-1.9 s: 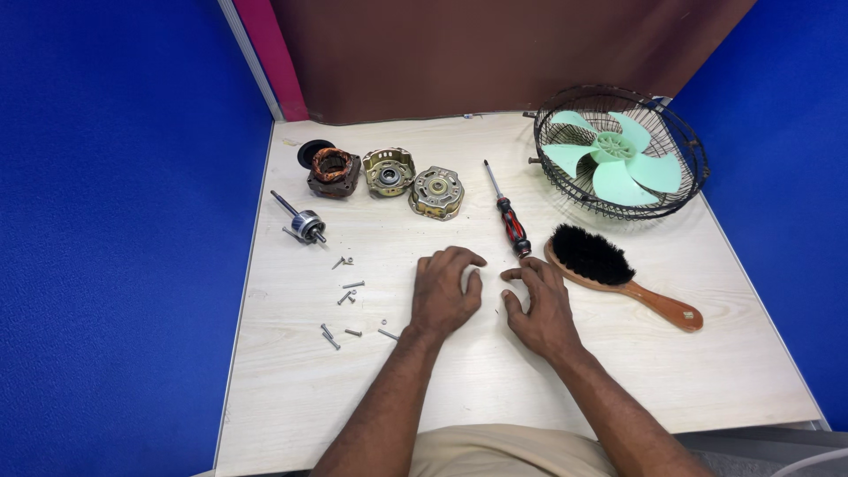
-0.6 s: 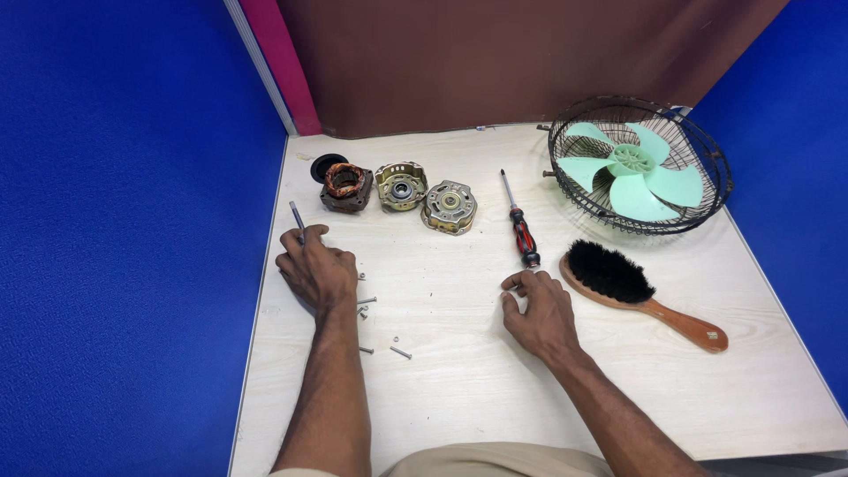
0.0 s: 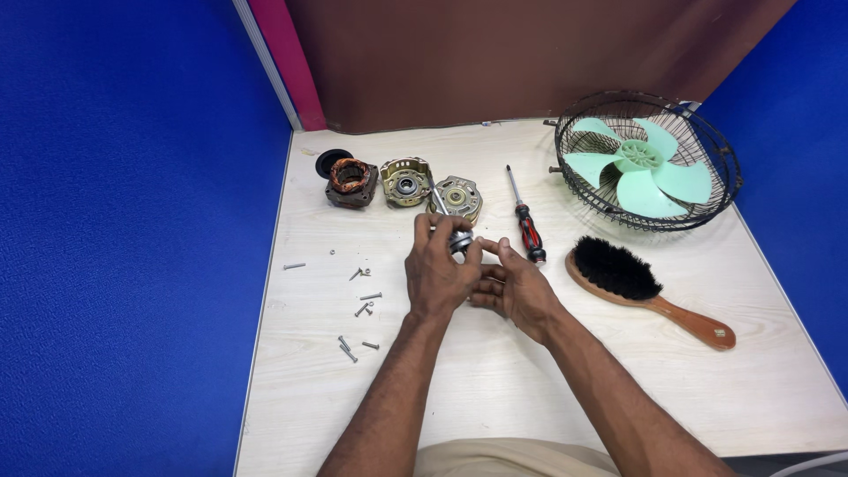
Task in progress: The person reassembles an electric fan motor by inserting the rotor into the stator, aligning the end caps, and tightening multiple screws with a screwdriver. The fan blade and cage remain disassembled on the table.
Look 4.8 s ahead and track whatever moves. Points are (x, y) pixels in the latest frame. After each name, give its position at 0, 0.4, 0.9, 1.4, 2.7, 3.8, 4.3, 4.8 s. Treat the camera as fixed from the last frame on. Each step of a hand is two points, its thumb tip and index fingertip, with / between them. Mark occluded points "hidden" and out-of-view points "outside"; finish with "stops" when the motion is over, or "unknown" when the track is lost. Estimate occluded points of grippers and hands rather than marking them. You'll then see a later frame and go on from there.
metal rotor with shaft: (458, 240) (484, 272) (484, 284) (486, 285) (489, 234) (489, 235) (490, 237) (496, 227)
stator with copper windings: (351, 183) (351, 183) (354, 183) (365, 205) (471, 236) (480, 233) (484, 236) (507, 235)
left hand: (476, 245)/(464, 229) (490, 290)/(482, 282) (388, 224)/(351, 181) (390, 224)/(356, 209) (462, 226)/(461, 212) (476, 224)/(479, 210) (480, 230)/(476, 214) (529, 255)/(499, 206)
right hand: (506, 238)/(472, 245) (488, 245)/(476, 256) (484, 263)/(467, 264) (486, 264)/(466, 264) (494, 248)/(498, 228) (496, 249)/(499, 236) (496, 250)/(500, 241) (517, 250)/(502, 243)

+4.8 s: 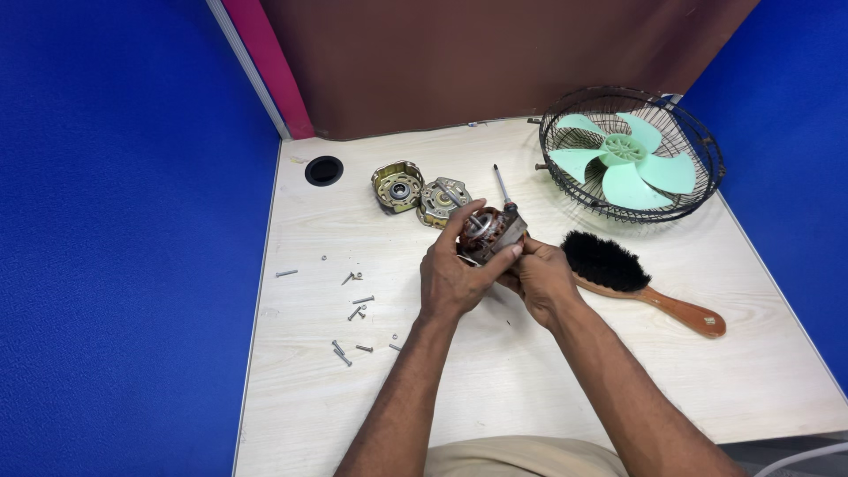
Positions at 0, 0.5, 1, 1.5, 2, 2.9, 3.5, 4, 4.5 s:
left hand: (517, 254)/(485, 206) (526, 253)/(505, 220) (505, 239)/(482, 216) (527, 256)/(492, 234) (522, 256)/(495, 229) (501, 245)/(476, 238) (509, 245)/(480, 229) (496, 244)/(470, 229) (491, 247)/(484, 223)
right hand: (507, 249)/(491, 243) (509, 251)/(496, 239) (505, 254)/(495, 251) (515, 252)/(500, 244) (509, 253)/(498, 244) (501, 248)/(487, 245) (501, 241)/(486, 241) (505, 223)/(487, 233) (519, 222)/(496, 228)

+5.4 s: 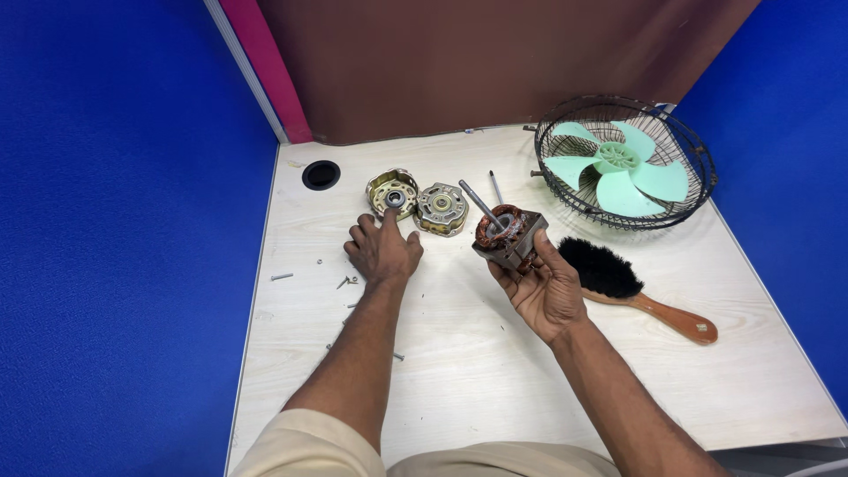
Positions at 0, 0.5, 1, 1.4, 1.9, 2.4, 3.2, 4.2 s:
metal rotor with shaft: (501, 228) (498, 232) (490, 237) (485, 241) (474, 246) (451, 234) (455, 229) (472, 238)
stator with copper windings: (510, 237) (509, 243) (500, 247) (494, 250) (488, 251) (489, 248) (496, 243) (475, 238)
brass-colored front motor end cap: (392, 195) (394, 207) (386, 199) (379, 212) (411, 225) (468, 239) (477, 236) (452, 228)
left hand: (416, 238)/(394, 213) (415, 230)/(402, 227) (377, 222)/(374, 218) (378, 211)/(363, 206) (376, 217)/(395, 186) (456, 245)/(432, 193) (481, 243)/(467, 204) (452, 231)/(446, 211)
right hand: (541, 231)/(513, 233) (539, 234)/(511, 241) (526, 236)/(500, 242) (520, 240)/(495, 244) (507, 244)/(494, 246) (498, 241)/(485, 251) (512, 235)/(495, 243) (503, 224)/(488, 238)

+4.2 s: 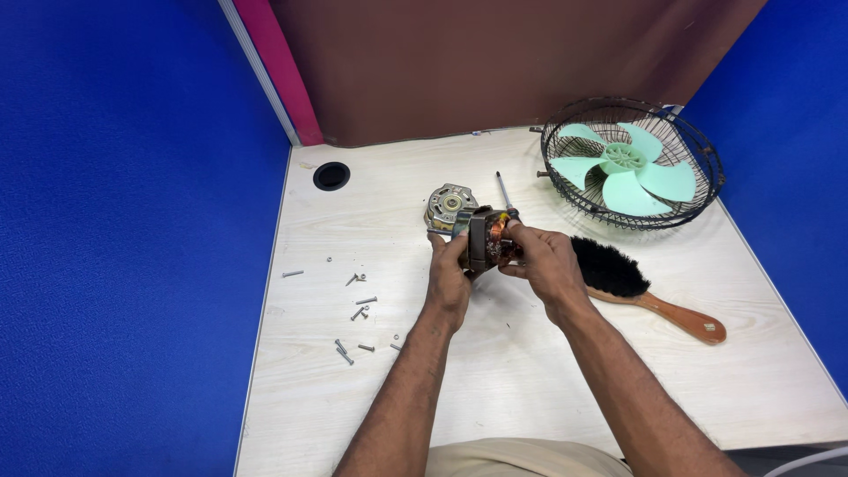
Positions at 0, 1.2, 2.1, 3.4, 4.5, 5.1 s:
metal rotor with shaft: (482, 240) (474, 241) (415, 237) (425, 234) hidden hidden
stator with copper windings: (485, 240) (466, 245) (410, 242) stops
brass-colored front motor end cap: (462, 231) (445, 236) (389, 242) (396, 237) stops
silver and brass rear motor end cap: (452, 207) (452, 207) (452, 207) (461, 270) (444, 231) (445, 239)
left hand: (463, 233)/(457, 214) (470, 242)/(471, 229) (409, 235)/(410, 226) (425, 238)/(408, 229) (406, 231)/(415, 226) (406, 233)/(420, 224)
right hand: (513, 226)/(498, 241) (487, 235)/(486, 239) (450, 274)/(457, 218) (448, 298)/(482, 254) (445, 272)/(459, 197) (462, 279)/(444, 200)

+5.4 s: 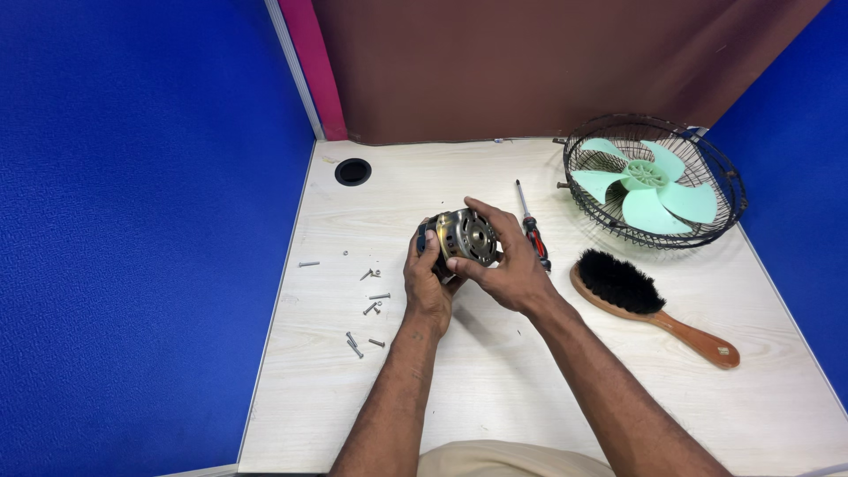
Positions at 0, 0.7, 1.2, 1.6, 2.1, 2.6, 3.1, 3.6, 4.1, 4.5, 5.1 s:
left hand: (426, 232)/(436, 223) (414, 234)/(432, 214) (417, 229)/(423, 210) (431, 230)/(437, 213) (428, 230)/(429, 209) (429, 231)/(429, 210) (431, 233)/(427, 212) (430, 233)/(428, 213) (430, 233)/(429, 214) (429, 231)/(430, 214) (430, 232)/(441, 221)
right hand: (449, 269)/(469, 204) (447, 268)/(482, 197) (449, 271)/(478, 194) (444, 267)/(480, 198) (442, 267)/(479, 201) (443, 269)/(478, 207) (443, 265)/(480, 208) (442, 271)/(477, 209) (440, 267)/(476, 209) (438, 271)/(478, 211) (484, 225)/(483, 214)

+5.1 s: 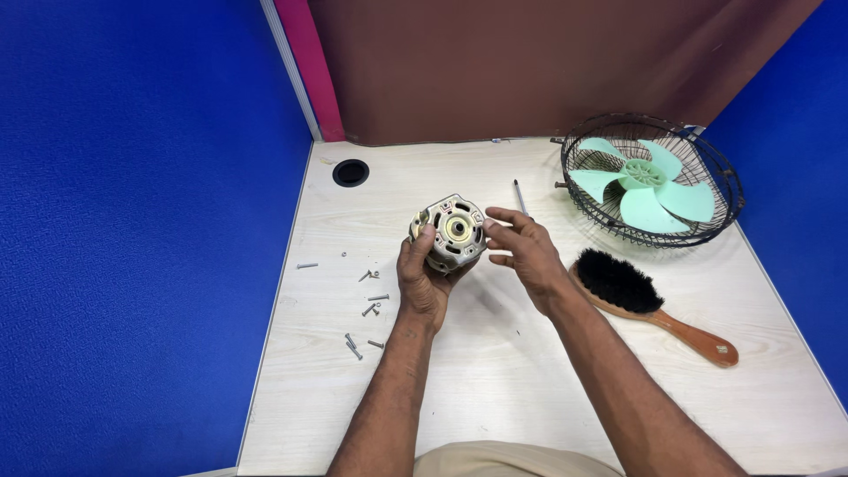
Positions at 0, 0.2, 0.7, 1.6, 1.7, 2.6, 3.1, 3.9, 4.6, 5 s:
stator with copper windings: (444, 244) (448, 243) (456, 241) (481, 259) (481, 263) (486, 278) (487, 279) (482, 275) (482, 280) (487, 280)
brass-colored front motor end cap: hidden hidden hidden (475, 243) (479, 245) (486, 255) stops
silver and brass rear motor end cap: (456, 229) (457, 227) (462, 233) (482, 276) (482, 279) (486, 292) stops
left hand: (431, 231)/(442, 219) (426, 227)/(455, 214) (451, 237)/(459, 222) (483, 300)/(469, 233) (475, 295)/(476, 231) (453, 295)/(483, 255) (477, 309)/(491, 265) (489, 273)/(476, 249) (486, 273)/(470, 242) (475, 281)/(469, 249)
right hand: (485, 224)/(483, 213) (494, 225)/(471, 233) (483, 237)/(472, 240) (508, 276)/(495, 220) (507, 250)/(499, 223) (502, 252)/(503, 232) (505, 264)/(507, 235) (509, 259)/(500, 237) (503, 255)/(508, 233) (491, 263)/(507, 233)

